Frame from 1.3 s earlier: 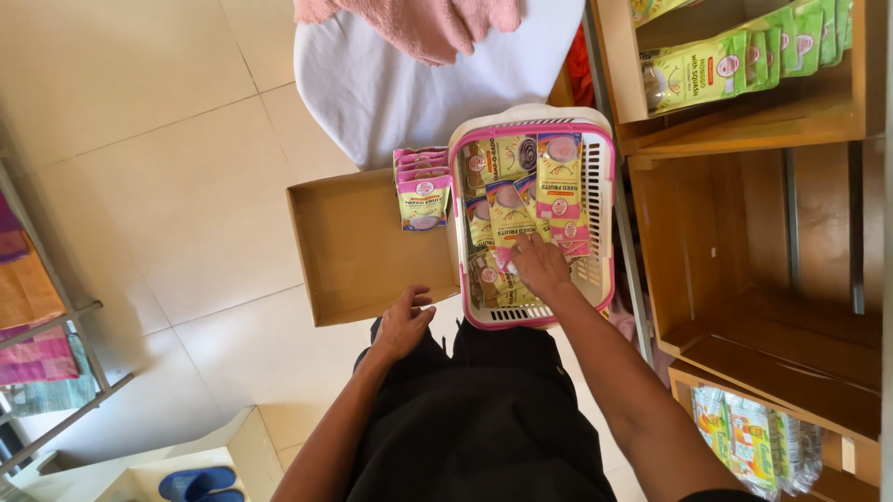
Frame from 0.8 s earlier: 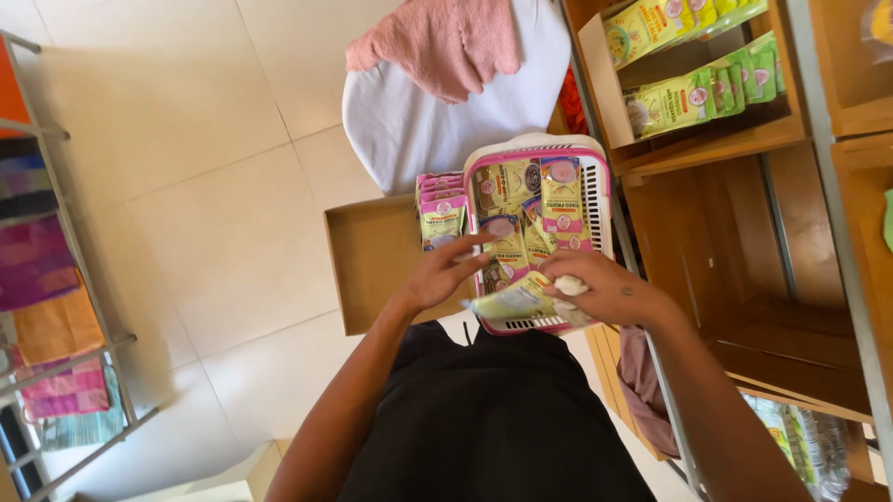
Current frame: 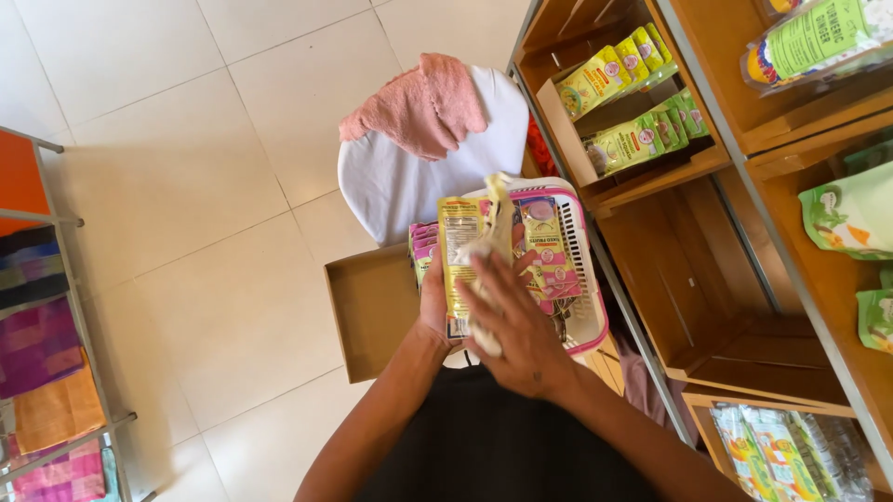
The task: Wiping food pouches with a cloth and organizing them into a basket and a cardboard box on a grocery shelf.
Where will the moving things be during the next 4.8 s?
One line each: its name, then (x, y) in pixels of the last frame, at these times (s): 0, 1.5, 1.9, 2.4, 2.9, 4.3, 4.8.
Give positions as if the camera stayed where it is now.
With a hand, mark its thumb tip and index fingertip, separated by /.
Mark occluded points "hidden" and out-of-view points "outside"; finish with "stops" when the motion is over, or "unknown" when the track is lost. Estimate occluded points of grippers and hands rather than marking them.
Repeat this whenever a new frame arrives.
white wiping cloth: (488, 272) (493, 294) (600, 247) (484, 304) (563, 239) (491, 345) (475, 323)
yellow and pink Mixed Fruits pouch: (466, 262) (503, 302) (511, 312) (510, 263) (513, 326) (499, 267) (468, 288)
left hand: (442, 238)/(497, 224) (478, 268)/(521, 260) (485, 271)/(552, 286) (468, 240)/(539, 229) (516, 284)/(534, 268) (423, 239)/(502, 229) (402, 264)/(466, 251)
right hand: (466, 338)/(461, 280) (477, 309)/(483, 251) (624, 191)/(615, 188) (482, 305)/(471, 259) (568, 211)/(560, 198) (510, 363)/(474, 333) (509, 354)/(457, 316)

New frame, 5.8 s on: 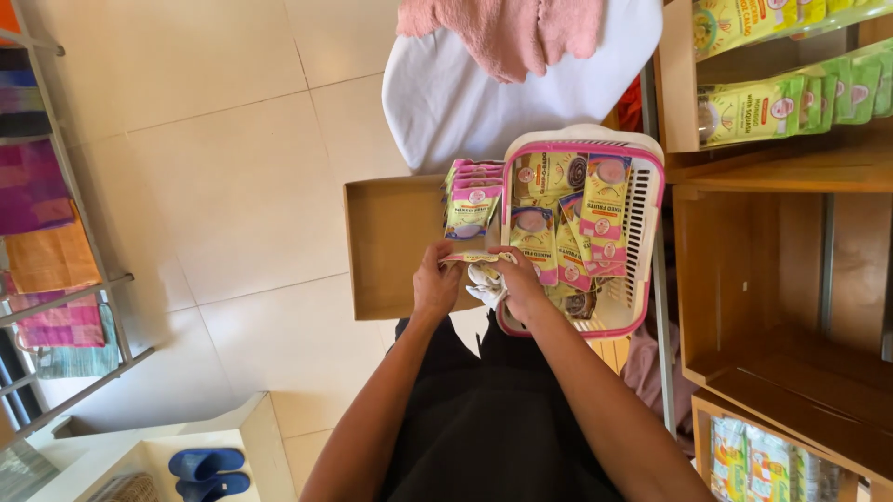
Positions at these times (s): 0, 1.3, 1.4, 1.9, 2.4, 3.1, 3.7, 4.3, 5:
white wiping cloth: (486, 283) (536, 294) (544, 290) (589, 319) (621, 295) (623, 302) (573, 250) (512, 364) (554, 345)
yellow and pink Mixed Fruits pouch: (474, 258) (469, 231) (469, 231) (469, 231) (469, 231) (469, 231) (469, 231) hidden hidden
yellow and pink Mixed Fruits pouch: (533, 240) (533, 240) (537, 245) (546, 307) (535, 315) (525, 290) (546, 318) (504, 258) (522, 297)
left hand: (462, 263)/(453, 244) (437, 284)/(422, 262) (440, 291)/(428, 270) (537, 318)/(554, 259) (562, 331)/(557, 303) (503, 232)/(552, 240) (512, 245)/(574, 258) (450, 215)/(506, 197) (485, 228)/(570, 236)
right hand: (489, 259)/(490, 248) (550, 278)/(549, 269) (555, 274)/(553, 264) (580, 319)/(571, 305) (599, 284)/(584, 251) (642, 286)/(635, 263) (554, 262)/(570, 207) (504, 374)/(492, 323) (541, 352)/(550, 282)

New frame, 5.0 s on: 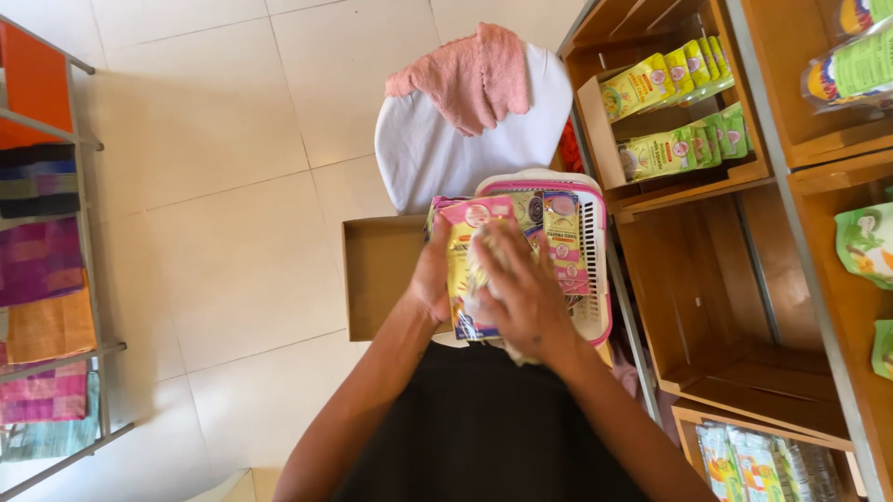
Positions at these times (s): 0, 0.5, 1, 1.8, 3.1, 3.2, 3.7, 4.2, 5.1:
white wiping cloth: (484, 279) (467, 259) (533, 259) (466, 286) (456, 287) (447, 328) (464, 299) (470, 286) (476, 296)
yellow and pink Mixed Fruits pouch: (472, 268) (489, 238) (489, 207) (467, 201) (470, 221) (451, 236) (419, 274) (425, 272) (438, 235)
left hand: (436, 213)/(497, 214) (422, 216)/(494, 213) (402, 191)/(454, 174) (406, 195)/(494, 182) (450, 220)/(498, 233) (436, 222)/(484, 223) (456, 274)/(419, 238) (447, 294)/(425, 260) (445, 269)/(421, 231)
right hand: (477, 286)/(476, 235) (458, 303)/(462, 242) (530, 257)/(551, 238) (485, 293)/(468, 236) (453, 287)/(455, 277) (448, 326)/(453, 320) (472, 297)/(456, 273) (468, 281)/(462, 272) (477, 290)/(474, 271)

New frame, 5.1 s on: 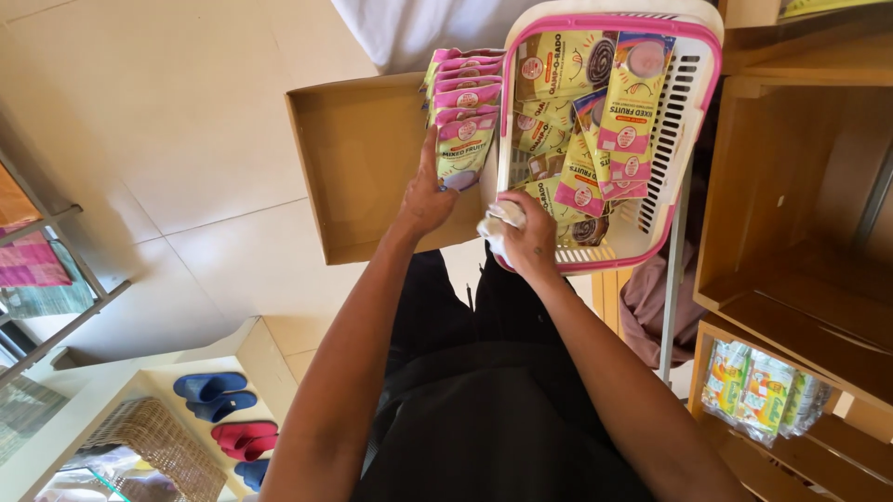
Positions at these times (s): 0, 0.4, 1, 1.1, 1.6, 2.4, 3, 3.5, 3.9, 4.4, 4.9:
white wiping cloth: (501, 226) (535, 211) (537, 218) (541, 220) (567, 242) (762, 204) (592, 224) outside (588, 129) (561, 223) (687, 228)
yellow and brown Champ-O-Rado pouch: hidden hidden (532, 210) (532, 210) (528, 234) (640, 227) (651, 164) (604, 225) (571, 192) (535, 163) (612, 134)
left hand: (461, 185)/(429, 125) (442, 218)/(415, 170) (416, 241)/(404, 212) (414, 242)/(404, 214) (441, 226)/(435, 200) (584, 121)/(724, 150) (524, 79)/(692, 109) (523, 112)/(675, 137) (527, 119)/(633, 113) (487, 141)/(558, 114) (512, 98)/(540, 47)
right hand: (503, 217)/(502, 191) (539, 212)/(532, 181) (552, 219)/(533, 183) (553, 213)/(539, 193) (570, 243)/(559, 220) (815, 163)/(823, 123) (570, 340)/(571, 228) (810, 44)/outside (587, 194)/(564, 126) (530, 304)/(545, 206) (688, 187)/(685, 143)

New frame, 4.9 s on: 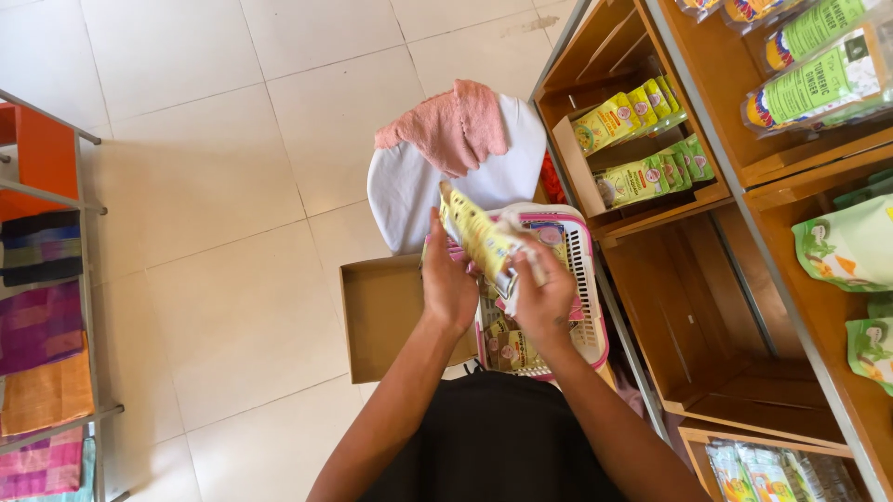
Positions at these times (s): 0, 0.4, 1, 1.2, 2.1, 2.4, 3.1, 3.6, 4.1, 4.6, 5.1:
white wiping cloth: (523, 272) (501, 309) (469, 268) (492, 242) (599, 188) (464, 249) (492, 249) (451, 286) (457, 292) (447, 281) (511, 295)
yellow and brown Champ-O-Rado pouch: (479, 237) (477, 211) (498, 202) (500, 214) (534, 250) (490, 206) (431, 253) (428, 282) (424, 279) (423, 276) (429, 284)
left hand: (433, 229)/(447, 207) (442, 221)/(456, 193) (417, 217)/(489, 194) (428, 220)/(498, 205) (461, 235)/(530, 222) (418, 218)/(479, 195) (441, 278)/(422, 234) (435, 298)/(433, 273) (417, 294)/(417, 265) (424, 289)/(414, 277) (418, 304)/(404, 287)
right hand: (516, 254)/(511, 236) (525, 272)/(510, 261) (486, 293)/(481, 265) (496, 275)/(494, 242) (629, 188)/(609, 167) (472, 277)/(463, 248) (467, 249)/(468, 235) (458, 284)/(446, 271) (457, 293)/(458, 275) (450, 286)/(449, 267) (509, 289)/(513, 279)

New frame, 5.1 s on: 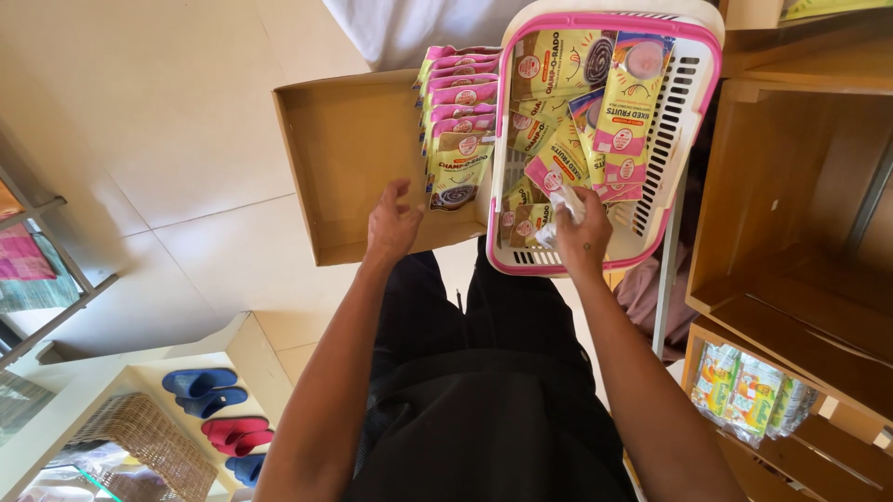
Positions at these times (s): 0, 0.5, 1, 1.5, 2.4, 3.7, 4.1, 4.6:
white wiping cloth: (561, 213) (546, 183) (583, 273) (817, 193) (523, 446) hidden (647, 320) (661, 334)
yellow and pink Mixed Fruits pouch: (561, 159) (571, 147) (660, 285) hidden hidden hidden hidden hidden
left hand: (421, 207)/(402, 178) (422, 225)/(412, 205) (555, 301)/(556, 188) (513, 208)/(618, 222) (375, 61)/(614, 36) (559, 282)/(678, 258) (341, 219)/(586, 125) (470, 231)/(470, 91)
right hand: (559, 205)/(569, 189) (549, 194)/(558, 166) (593, 225)/(594, 196) outside (555, 408)/(545, 434) unknown

